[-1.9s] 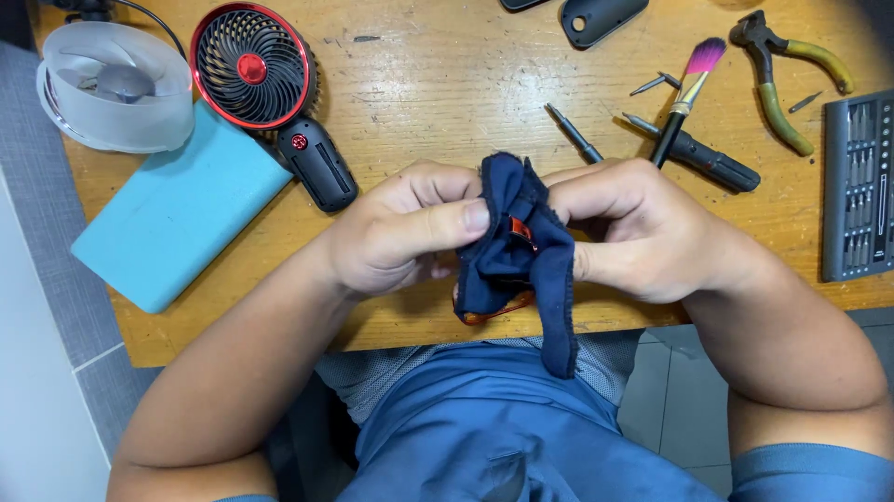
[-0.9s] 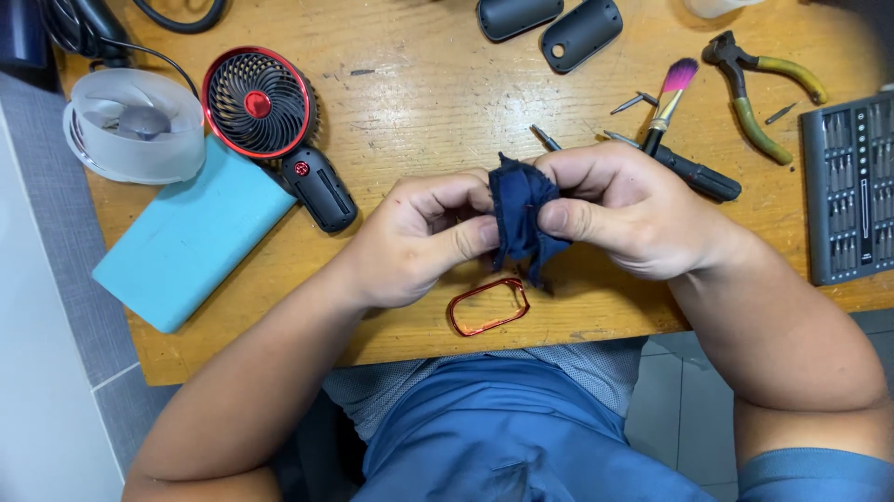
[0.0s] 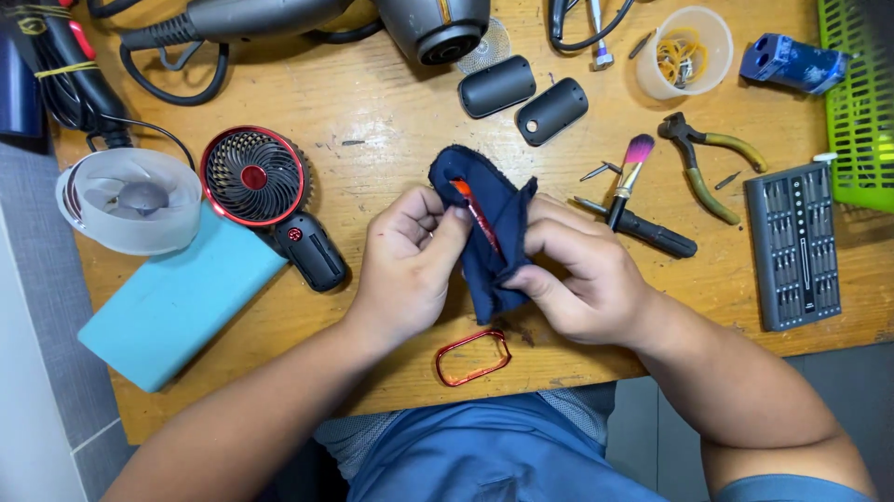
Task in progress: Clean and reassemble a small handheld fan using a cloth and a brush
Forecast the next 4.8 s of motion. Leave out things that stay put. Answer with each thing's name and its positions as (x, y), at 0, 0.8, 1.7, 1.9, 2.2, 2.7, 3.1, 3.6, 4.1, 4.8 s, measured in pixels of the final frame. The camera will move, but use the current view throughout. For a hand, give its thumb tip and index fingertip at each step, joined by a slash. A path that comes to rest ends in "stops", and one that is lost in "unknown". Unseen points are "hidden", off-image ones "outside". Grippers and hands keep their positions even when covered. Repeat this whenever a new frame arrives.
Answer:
navy blue cloth: (489, 230) (484, 241) (510, 254) (497, 257) (510, 279) (480, 268) (488, 275) (516, 247) (451, 300) (402, 250)
red oval trim frame: (476, 215) (484, 207) (527, 220) (516, 243) (509, 239) (497, 232) (473, 246) (455, 243) (488, 265) (553, 194)
left hand: (457, 209)/(465, 216) (484, 225)/(488, 221) (475, 251)/(479, 243) (485, 256)/(475, 261) (486, 258)/(481, 249) (457, 227)/(476, 202) (463, 209)/(451, 219) (424, 214)/(416, 197) (454, 244)/(421, 262) (351, 247)/(280, 269)
right hand: (503, 275)/(512, 274) (501, 280)/(511, 273) (557, 238)/(538, 256) (539, 262)/(529, 272) (530, 257)/(535, 275) (510, 290)/(506, 262) (488, 327)/(497, 279) (646, 189)/(631, 165) (508, 319)/(495, 298) (543, 251)/(545, 151)

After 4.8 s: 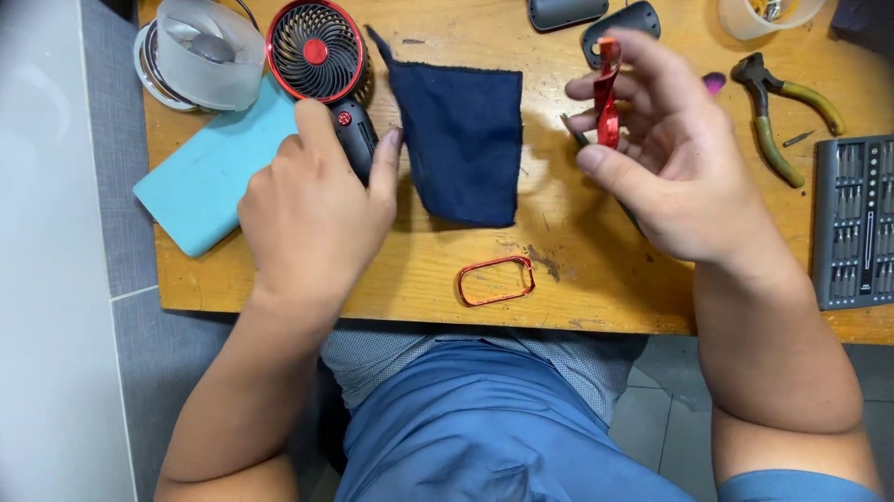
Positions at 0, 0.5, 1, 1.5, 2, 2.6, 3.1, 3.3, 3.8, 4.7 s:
red oval trim frame: (608, 93) (604, 99) (583, 125) (548, 133) (541, 126) (530, 122) (548, 160) (556, 175) (517, 145) (348, 36)
red oval trim frame: (496, 280) (496, 280) (496, 280) (496, 280) (496, 280) (496, 280) (496, 280) (496, 280) (496, 280) (498, 244)
black and red handheld fan: (330, 81) (345, 60) (463, 50) (548, 42) (528, 43) (492, 44) (526, 85) (518, 84) (495, 65) outside
left hand: (392, 141)/(323, 146) (390, 141)/(334, 83) (516, 147)/(519, 78) (541, 161)/(552, 111) (527, 150)/(556, 111) (490, 110)/(517, 145) (527, 172)/(529, 168) (523, 169)/(532, 150) (543, 171)/(550, 141) (367, 32)/(371, 41)
right hand: (586, 157)/(607, 44) (578, 164)/(592, 83) (546, 205)/(616, 46) (527, 193)/(576, 73) (531, 193)/(575, 73) (548, 175)/(559, 87) (575, 156)/(570, 128) (581, 161)/(577, 143) (524, 173)/(551, 118) (513, 274)/(514, 226)

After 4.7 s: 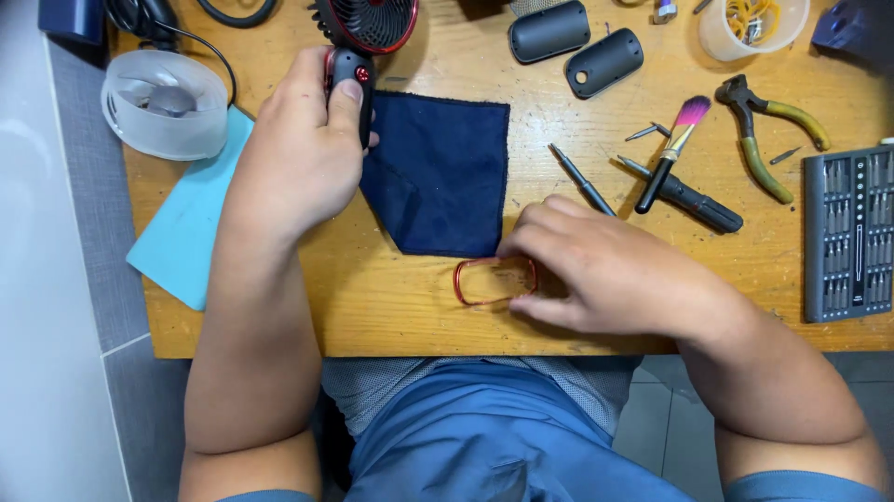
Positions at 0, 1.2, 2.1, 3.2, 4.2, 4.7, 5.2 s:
red oval trim frame: (332, 84) (360, 117) stops
red oval trim frame: (494, 280) (534, 152) (518, 178) (521, 185) (530, 196) (527, 191) (532, 204)
black and red handheld fan: (358, 42) (370, 59) stops
pink-bristled brush with black handle: (672, 153) (672, 153) (587, 168) (621, 210) (584, 213) (631, 206) (639, 235)
left hand: (351, 81)/(356, 87) (523, 200)/(538, 171) (531, 205)/(549, 146) (539, 261)/(534, 121) (549, 240)/(546, 148) (537, 222)/(542, 147) (541, 279)/(540, 142)
right hand: (511, 309)/(509, 261) (605, 169)/(658, 58) (559, 169)/(563, 165) (589, 217)/(594, 182) (541, 215)/(561, 199) (595, 205)/(592, 191) (632, 254)/(604, 235)

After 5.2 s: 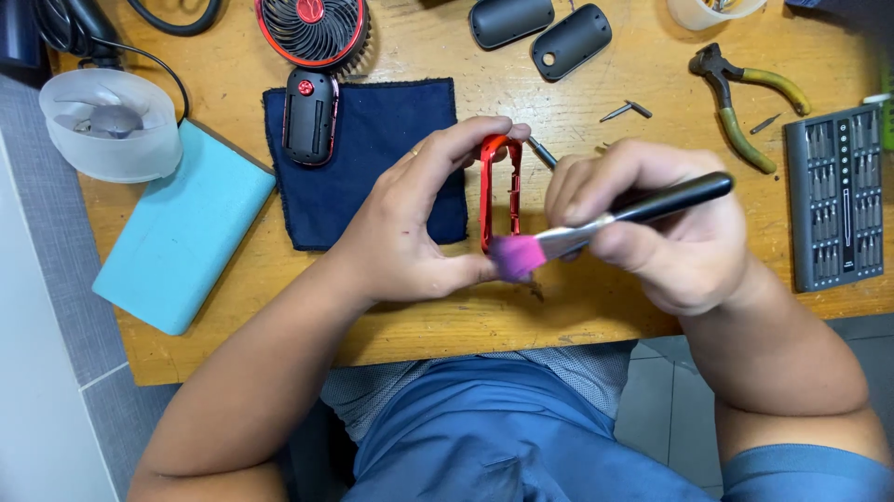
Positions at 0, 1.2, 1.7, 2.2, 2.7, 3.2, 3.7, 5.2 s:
red oval trim frame: (500, 195) (486, 193) (493, 195) (492, 192) (506, 189) (517, 181) (525, 190) (502, 204)
pink-bristled brush with black handle: (609, 220) (600, 176) (565, 208) (634, 159) (547, 192) (559, 198) (605, 202) (577, 205)
left hand: (517, 273)/(503, 128) (496, 248)/(507, 152) (518, 260)/(508, 143) (531, 252)/(501, 122) (530, 250)/(488, 101) (528, 227)/(494, 117) (537, 246)/(511, 153) (537, 251)/(539, 148)
right hand: (603, 242)/(575, 223) (560, 173)/(568, 153) (523, 205)/(530, 186) (597, 162)/(638, 136) (510, 196)/(533, 178) (521, 202)/(543, 186) (573, 206)/(579, 191) (530, 210)/(548, 186)

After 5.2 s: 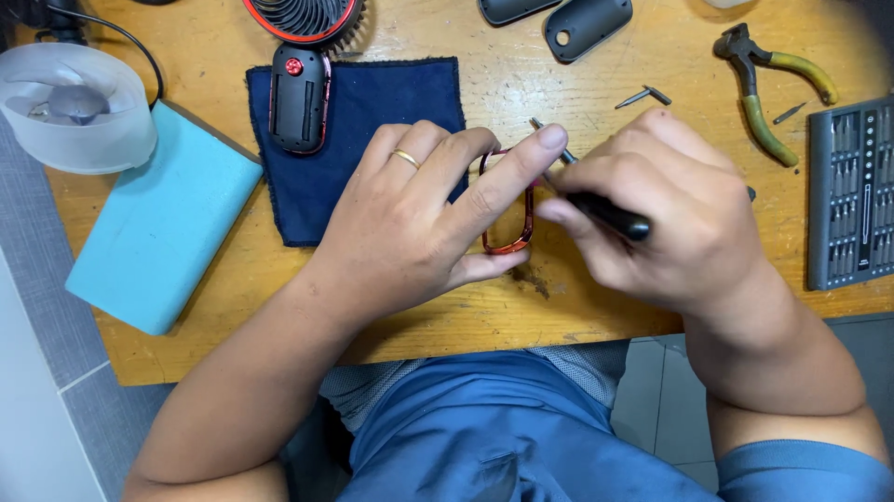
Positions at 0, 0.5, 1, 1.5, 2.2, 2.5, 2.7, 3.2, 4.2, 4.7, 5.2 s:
navy blue cloth: (349, 139) (349, 139) (349, 139) (349, 139) (349, 139) (349, 139) (349, 139) (349, 139) (571, 133) (547, 229) (565, 219)
red oval trim frame: (506, 199) (503, 198) (513, 186) (529, 181) (529, 185) (528, 187) (506, 184) (386, 44) (497, 152) (525, 201) (544, 217)
pink-bristled brush with black handle: (590, 204) (625, 166) (644, 191) (593, 239) (594, 240) (598, 251) (756, 163) (597, 85) (629, 65) stops
left hand: (541, 248)/(549, 140) (532, 250)/(530, 124) (538, 237)/(516, 127) (536, 247)/(508, 129) (540, 251)/(512, 142) (532, 246)/(508, 139) (535, 251)/(485, 113) (385, 80)/outside (527, 225)/(465, 112) (535, 250)/(522, 181) (552, 266)/(548, 208)
right hand: (538, 209)/(559, 182) (580, 154)/(594, 148) (599, 167)/(615, 170) (537, 256)/(552, 223) (542, 259)/(543, 231) (550, 267)/(542, 244) (717, 145)/(706, 126) (513, 189)/(561, 83) (615, 166)/(680, 70) (529, 215)/(532, 166) (539, 186)/(541, 152)

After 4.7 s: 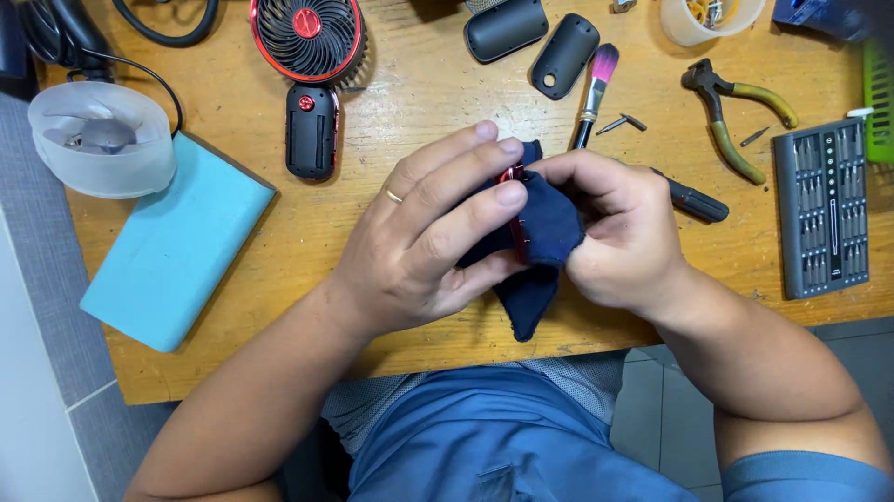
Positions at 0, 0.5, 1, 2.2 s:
navy blue cloth: (536, 237) (553, 228) (535, 241) (559, 230)
red oval trim frame: (515, 212) (534, 228) (526, 253) (513, 228)
left hand: (527, 258)/(512, 193) (544, 274)/(537, 218) (519, 330)/(490, 145) (491, 271)/(532, 177)
right hand: (521, 228)/(522, 183) (530, 201)/(530, 171) (535, 215)/(523, 200) (548, 198)/(535, 185)

